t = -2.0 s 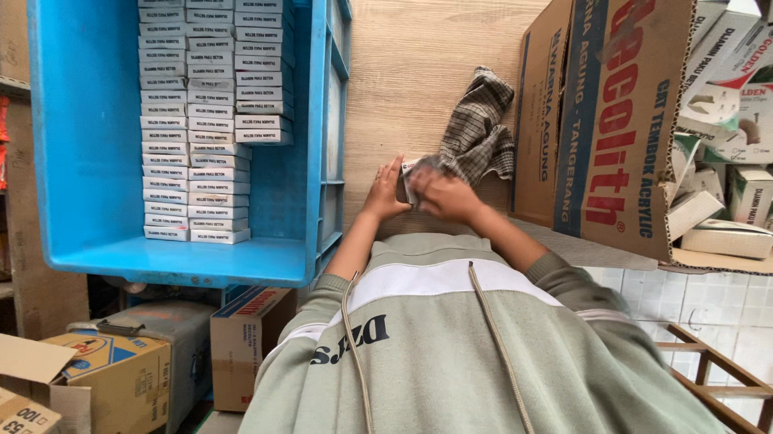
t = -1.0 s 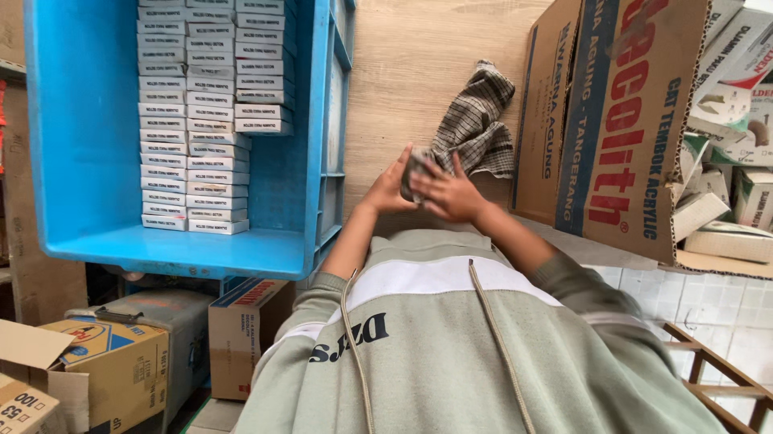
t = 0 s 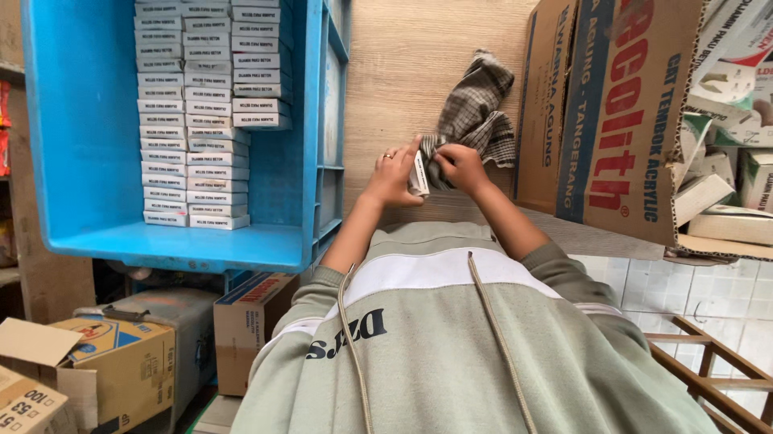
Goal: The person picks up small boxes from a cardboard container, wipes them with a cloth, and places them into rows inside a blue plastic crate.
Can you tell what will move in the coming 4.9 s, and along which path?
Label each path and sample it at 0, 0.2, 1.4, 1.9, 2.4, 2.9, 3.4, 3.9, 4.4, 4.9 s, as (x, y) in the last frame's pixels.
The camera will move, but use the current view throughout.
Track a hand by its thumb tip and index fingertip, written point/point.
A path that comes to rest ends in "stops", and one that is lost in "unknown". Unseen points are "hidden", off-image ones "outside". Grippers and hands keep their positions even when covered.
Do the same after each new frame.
checkered cloth: (475, 112) (477, 114) (478, 117) (476, 111) (471, 118) (468, 120) (469, 125) (473, 130) (461, 130) (460, 130)
small white box with red corner: (419, 172) (417, 181) (412, 177) (413, 177) (406, 177) (402, 177) (412, 171) (405, 180) (409, 172) (411, 171)
left hand: (425, 209)/(425, 133) (418, 218)/(408, 142) (424, 205)/(413, 149) (433, 206)/(412, 145) (421, 208)/(408, 143) (428, 209)/(400, 137) (418, 208)/(401, 136) (418, 211)/(406, 140) (419, 211)/(417, 138) (428, 210)/(420, 135)
right hand: (425, 154)/(421, 150) (435, 155)/(441, 158) (403, 200)/(405, 151) (400, 206)/(400, 154) (393, 207)/(384, 166) (388, 207)/(382, 167) (407, 214)/(392, 182) (443, 181)/(424, 171) (409, 213)/(393, 192) (405, 214)/(391, 196)

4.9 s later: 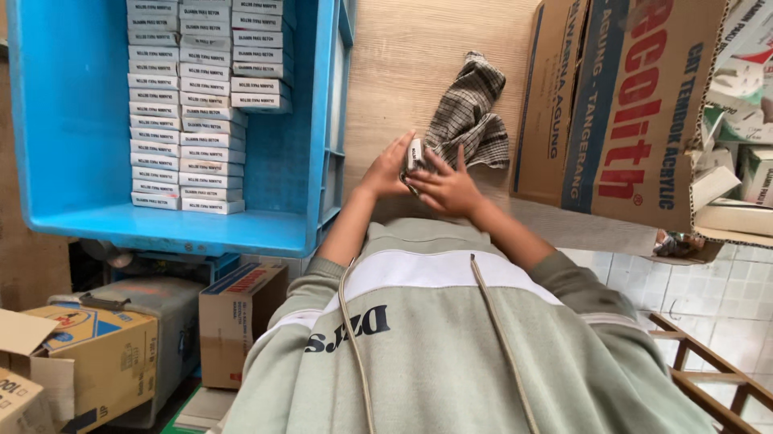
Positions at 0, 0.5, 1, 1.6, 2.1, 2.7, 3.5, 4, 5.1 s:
checkered cloth: (467, 117) (480, 125) (458, 134) stops
small white box with red corner: (414, 158) (403, 142) (395, 140) (219, 115) (224, 114) (231, 107) (247, 117) (234, 116) hidden
left hand: (431, 197)/(425, 121) (422, 174)/(385, 111) (398, 203)/(345, 146) (244, 106)/(245, 113) (260, 157)/(243, 109) (273, 147)/(248, 100) (275, 152)/(242, 99) (280, 144)/(277, 124) outside
right hand: (409, 201)/(395, 183) (441, 176)/(437, 148) (424, 156)/(425, 113) (244, 119)/(240, 112) (234, 94)/(237, 93) (237, 111)/(254, 105) (235, 83)/(279, 62) (236, 126)/(218, 81) outside

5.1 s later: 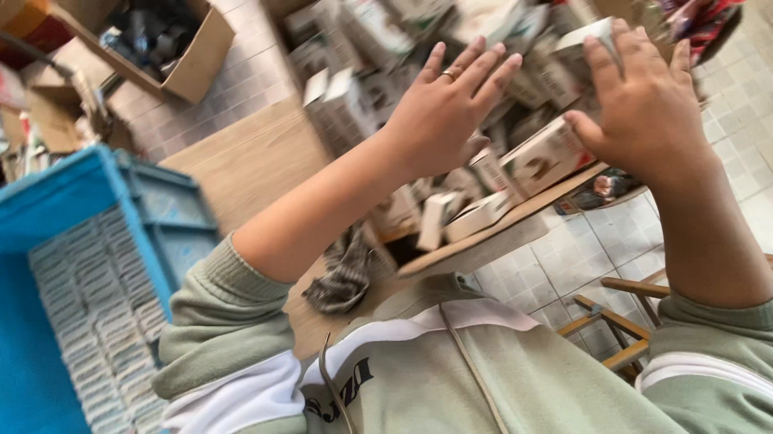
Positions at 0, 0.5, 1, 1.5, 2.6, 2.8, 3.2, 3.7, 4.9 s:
checkered cloth: (341, 272) (341, 272) (341, 272) (341, 272) (346, 224) (344, 225) (339, 223) stops
small white box with red corner: (587, 48) (607, 54) (587, 47) (353, 240) (314, 291) (312, 290) (305, 296) stops
left hand: (482, 148)/(517, 67) (576, 60)/(597, 38) (566, 80)/(556, 55) (343, 288)/(324, 186) (332, 311)/(300, 271) (331, 313)/(297, 269) stops
right hand: (568, 123)/(593, 43) (627, 80)/(630, 35) (560, 116)/outside (383, 297)/(363, 205) (321, 316)/(300, 281) (325, 331)/(304, 285) (306, 323)/(289, 271) (306, 332)/(280, 289) (301, 318)/(283, 282)

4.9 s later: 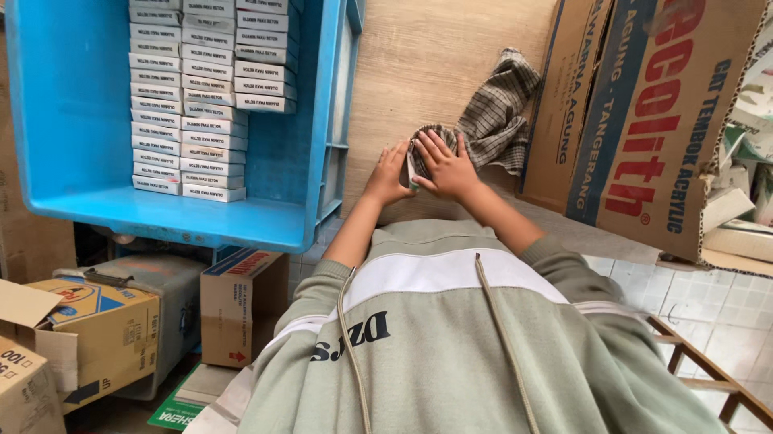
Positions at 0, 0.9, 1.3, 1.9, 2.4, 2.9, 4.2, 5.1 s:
small white box with red corner: (412, 166) (409, 167) (415, 166) (427, 165) (420, 165) (421, 163) (424, 157) (418, 163)
left hand: (425, 197)/(421, 130) (422, 197)/(420, 128) (425, 199)/(423, 130) (438, 204)/(443, 133) (432, 202)/(435, 133) (436, 201)/(432, 131) (423, 198)/(421, 134) (427, 196)/(422, 129)
right hand: (401, 182)/(405, 135) (398, 187)/(407, 139) (408, 180)/(415, 135) (421, 208)/(413, 183) (417, 184)/(415, 157) (412, 183)/(410, 152) (416, 217)/(421, 171) (401, 191)/(402, 149)

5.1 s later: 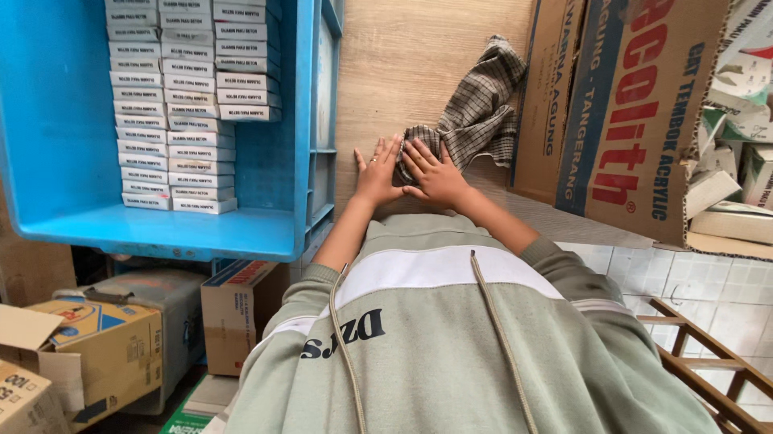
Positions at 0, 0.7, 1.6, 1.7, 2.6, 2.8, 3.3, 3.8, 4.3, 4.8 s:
small white box with red corner: (407, 163) (411, 157) (406, 167) (409, 169) (395, 157) (394, 160) (396, 159) (403, 166) (398, 173) (395, 174)
left hand: (418, 196)/(408, 129) (415, 197)/(409, 129) (416, 198)/(406, 127) (418, 201)/(407, 129) (419, 201)/(406, 129) (416, 201)/(402, 129) (416, 200)/(405, 130) (413, 199)/(403, 135) (400, 204)/(397, 141) (398, 207)/(397, 140)
right hand: (391, 192)/(390, 150) (406, 214)/(394, 183) (398, 170)/(399, 145) (405, 162)/(401, 132) (410, 214)/(385, 179) (399, 204)/(381, 157) (401, 215)/(384, 188) (447, 143)/(438, 133) (391, 195)/(388, 150) (387, 194)/(388, 146)

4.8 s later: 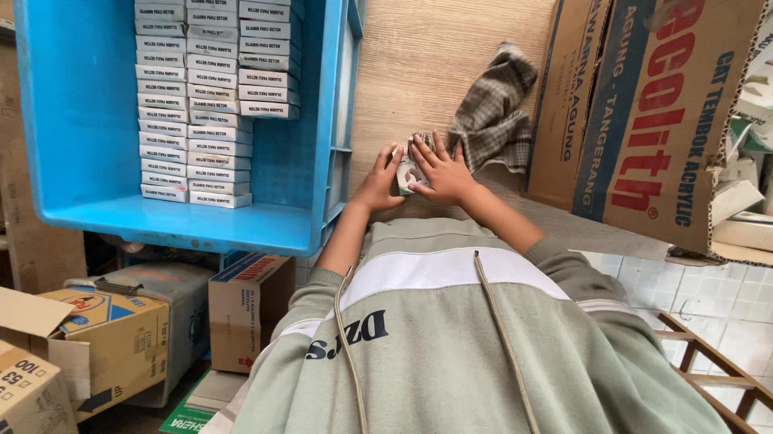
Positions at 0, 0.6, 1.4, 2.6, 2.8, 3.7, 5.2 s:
checkered cloth: (490, 117) (478, 123) (472, 127) (492, 118) (492, 120) (491, 125) (428, 164)
small white box with red corner: (409, 172) (407, 167) (407, 164) (412, 164) (414, 168) (418, 162) (291, 116)
left hand: (411, 205)/(412, 139) (408, 201)/(405, 139) (407, 198)/(399, 134) (425, 200)/(416, 128) (424, 199)/(414, 127) (424, 197)/(415, 139) (307, 174)/(236, 119)
right hand: (401, 192)/(403, 145) (404, 223)/(380, 192) (397, 217)/(375, 185) (436, 180)/(393, 176) (422, 170)/(388, 154) (413, 210)/(401, 177) (325, 145)/(309, 98)

